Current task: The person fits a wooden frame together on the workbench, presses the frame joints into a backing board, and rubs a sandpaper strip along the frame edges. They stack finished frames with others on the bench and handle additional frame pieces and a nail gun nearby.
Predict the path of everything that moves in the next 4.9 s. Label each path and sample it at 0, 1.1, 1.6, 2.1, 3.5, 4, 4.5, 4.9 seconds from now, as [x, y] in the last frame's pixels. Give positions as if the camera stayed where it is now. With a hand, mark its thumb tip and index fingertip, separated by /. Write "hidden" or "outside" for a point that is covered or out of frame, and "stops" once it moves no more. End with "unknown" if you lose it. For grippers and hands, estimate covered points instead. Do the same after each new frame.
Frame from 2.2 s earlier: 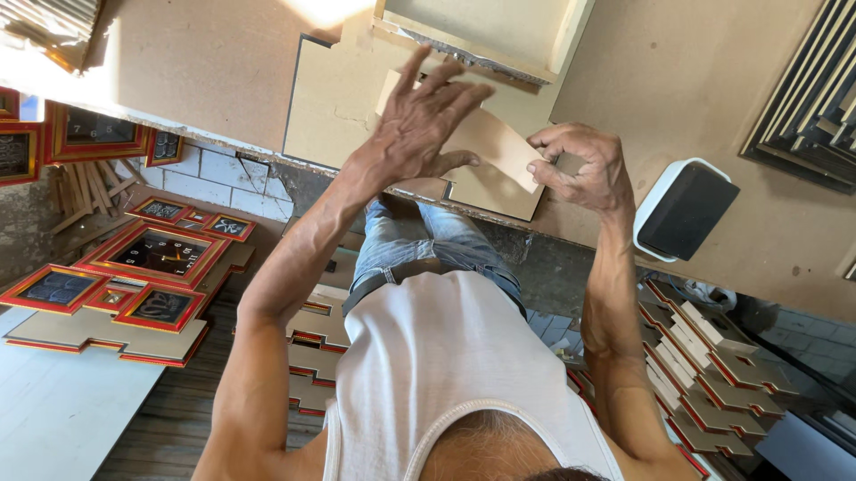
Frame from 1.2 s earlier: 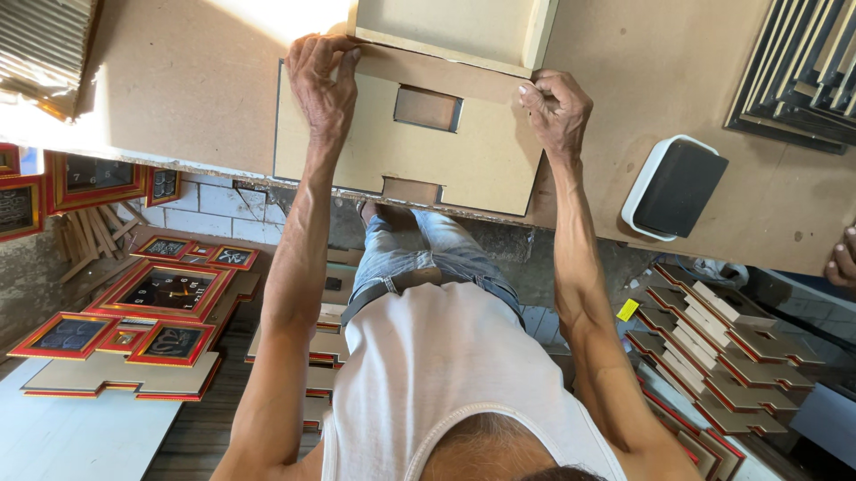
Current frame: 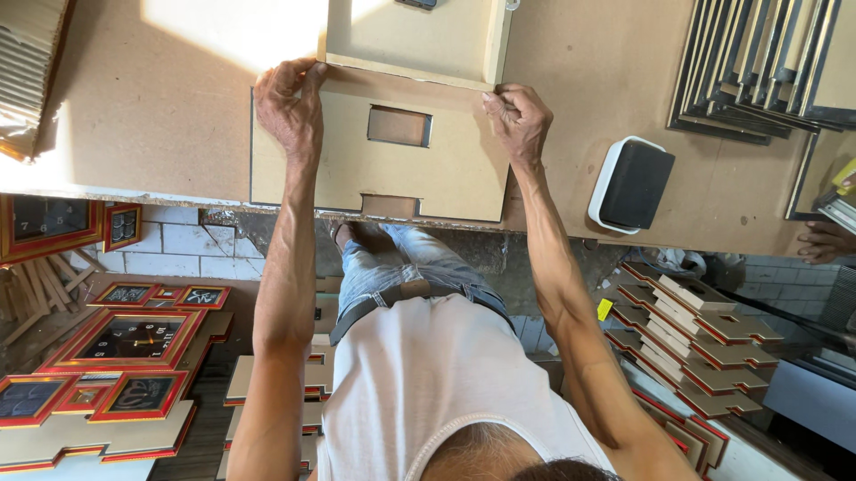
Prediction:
brown paper strip: [404, 88] [408, 78] [452, 91] stops
left hand: [323, 59]/[315, 64] [318, 65]/[311, 57] [340, 80]/[336, 69] [339, 62]/[338, 53] [328, 85]/[331, 51] [324, 81]/[326, 44] [340, 87]/[341, 47] [318, 78]/[330, 52]
right hand: [485, 93]/[496, 97] [476, 95]/[475, 73] unknown

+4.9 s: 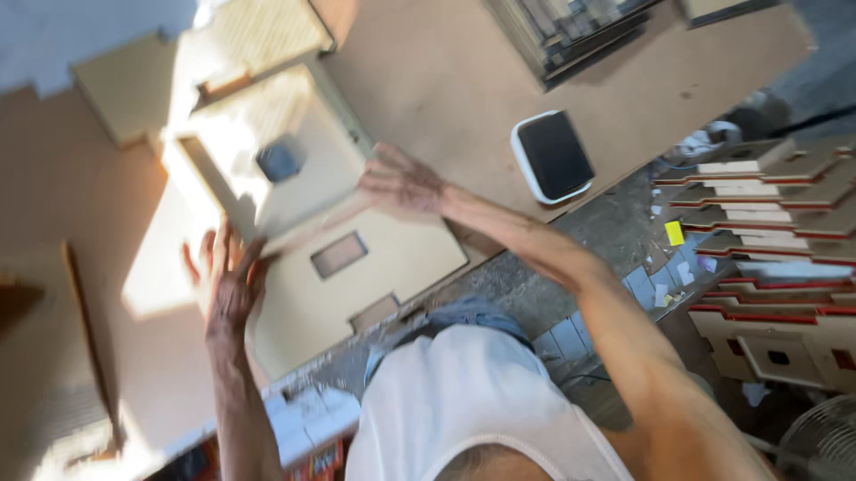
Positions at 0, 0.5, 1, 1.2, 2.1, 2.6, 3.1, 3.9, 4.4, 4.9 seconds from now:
left hand: [265, 264]/[260, 243] [328, 230]/[314, 212] [332, 231]/[303, 210] [354, 237]/[330, 215] [355, 264]/[326, 234] [363, 228]/[352, 208] [373, 216]/[367, 194] [377, 216]/[367, 191] [370, 218]/[361, 191] [367, 194]/[354, 180]
right hand: [380, 193]/[358, 191] [377, 237]/[369, 221] [387, 210]/[378, 196] [391, 215]/[386, 196] [391, 222]/[390, 200] [384, 239]/[382, 220] [390, 208]/[390, 199] [408, 229]/[404, 211] [384, 215]/[383, 205] [421, 222]/[422, 203]

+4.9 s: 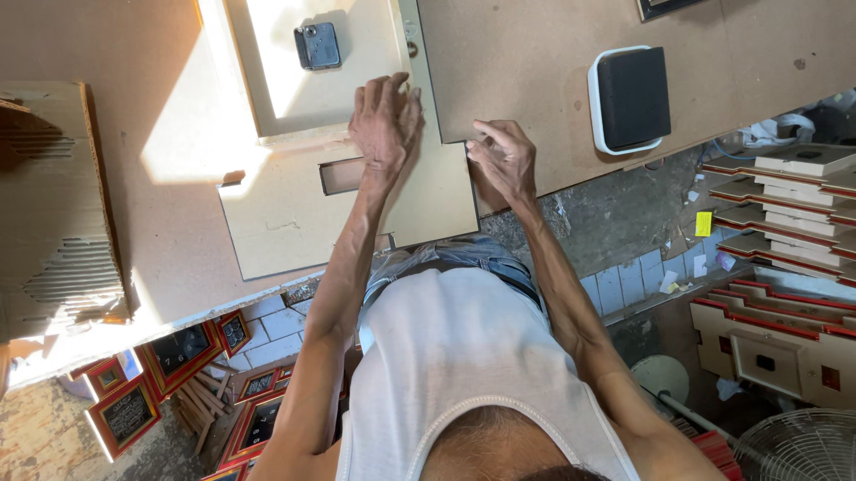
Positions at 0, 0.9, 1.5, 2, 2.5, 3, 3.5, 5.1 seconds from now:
left hand: [417, 99]/[405, 78] [414, 77]/[417, 66] [388, 124]/[386, 99] [282, 146]/[277, 123] [277, 153]/[279, 139] [280, 145]/[271, 138] [280, 148]/[272, 141] [311, 138]/[296, 129]
right hand: [468, 144]/[474, 123] [422, 146]/[418, 113] [393, 129]/[404, 79] [399, 120]/[409, 112] [401, 121]/[410, 112] outside [804, 271]/outside outside

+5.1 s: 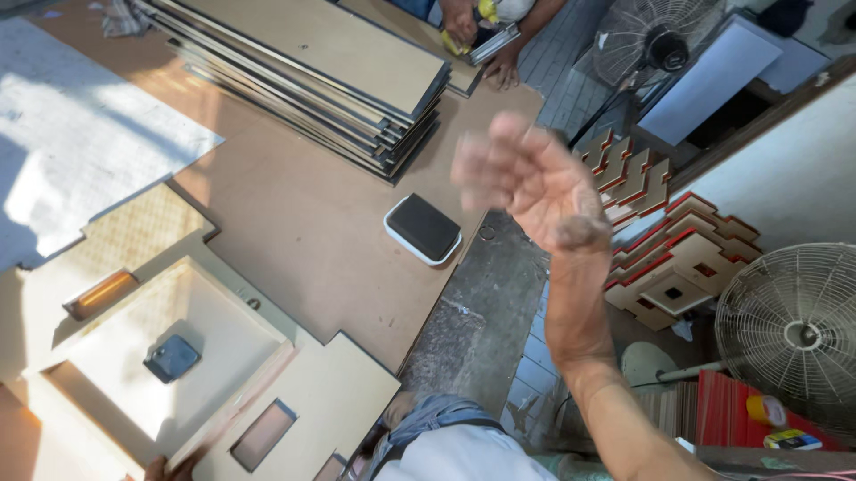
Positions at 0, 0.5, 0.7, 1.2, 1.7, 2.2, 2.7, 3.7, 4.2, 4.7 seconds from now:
left hand: [201, 440]/[180, 445] [174, 436]/[155, 443] [175, 438]/[157, 446] [178, 470]/outside [183, 441]/[167, 446] [181, 459]/[165, 458] outside/[135, 467] [266, 361]/[269, 336] [272, 351]/[262, 322] outside
right hand: [526, 244]/[503, 97] [430, 290]/[406, 230] [446, 287]/[430, 229] [814, 299]/[799, 246] [626, 213]/[560, 179] [319, 357]/[320, 328] [297, 355]/[305, 330] [305, 346]/[295, 333] [309, 341]/[300, 329] [313, 339]/[308, 327]

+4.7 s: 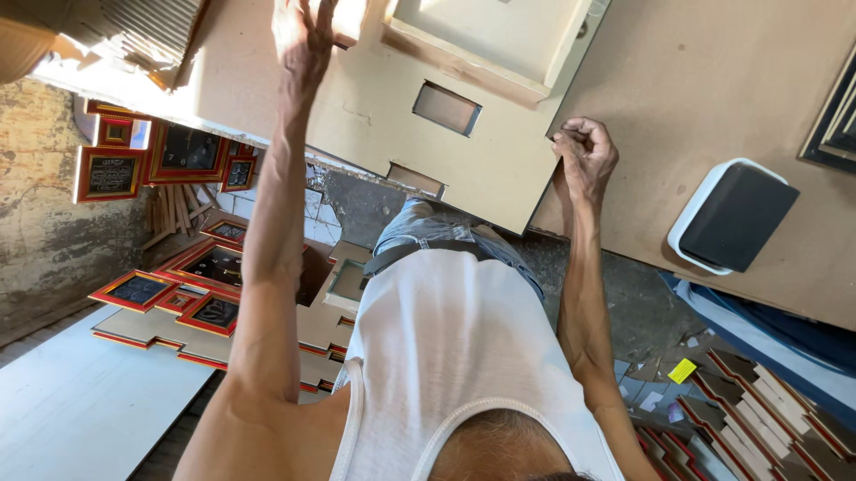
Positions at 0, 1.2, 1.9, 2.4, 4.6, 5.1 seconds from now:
wooden clock backing board with box frame: [455, 60] [455, 60] [455, 60] [477, 28] [509, 35] [509, 35]
brown paper strip: [461, 69] [461, 69] [461, 69] [486, 62] hidden hidden
left hand: [365, 4]/outside [495, 114]/[453, 63] [459, 108]/[424, 56] [466, 40]/[391, 19] outside [363, 38]/[373, 28]
right hand: [554, 129]/[568, 118] [554, 132]/[563, 123] [554, 127]/[562, 122] [519, 149]/[535, 132] [556, 226]/[571, 219] [549, 216]/[570, 195]

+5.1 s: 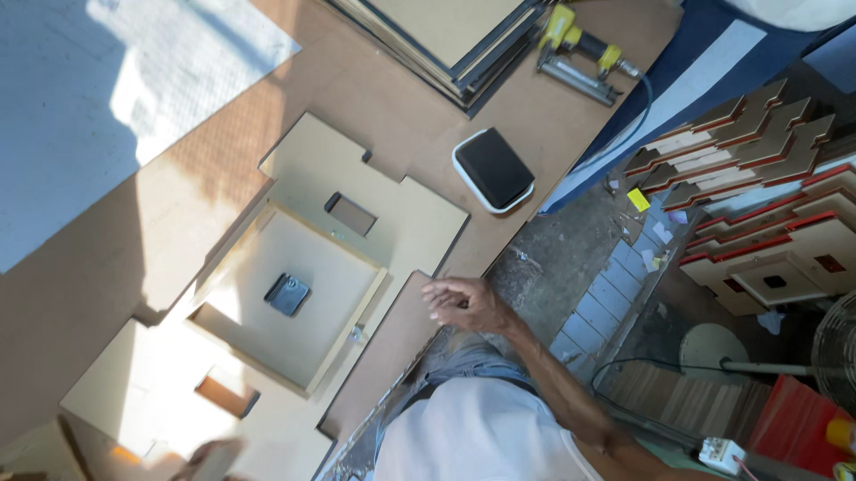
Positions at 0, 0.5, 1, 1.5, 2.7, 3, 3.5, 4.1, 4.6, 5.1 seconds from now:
curled brown paper strip: [214, 458] [507, 281] [522, 214] [486, 209] [473, 186] [469, 193] [476, 180] [476, 183] [472, 174] [471, 172]
left hand: [224, 408]/[222, 396] [482, 266]/[489, 270] [520, 223]/[509, 213] [490, 217]/[483, 193] [470, 178]/[451, 162] [451, 179]/[438, 164] [451, 164]/[431, 144] [533, 246]/[525, 200] [513, 239]/[491, 173] [488, 226]/[484, 164]
right hand: [436, 313]/[427, 289] [508, 284]/[497, 258] [533, 226]/[521, 211] [502, 220]/[501, 213] [504, 199]/[501, 197] [511, 206]/[506, 205] [509, 197]/[513, 191] [557, 207]/[562, 201] [503, 218]/[504, 191] [482, 219]/[492, 184]

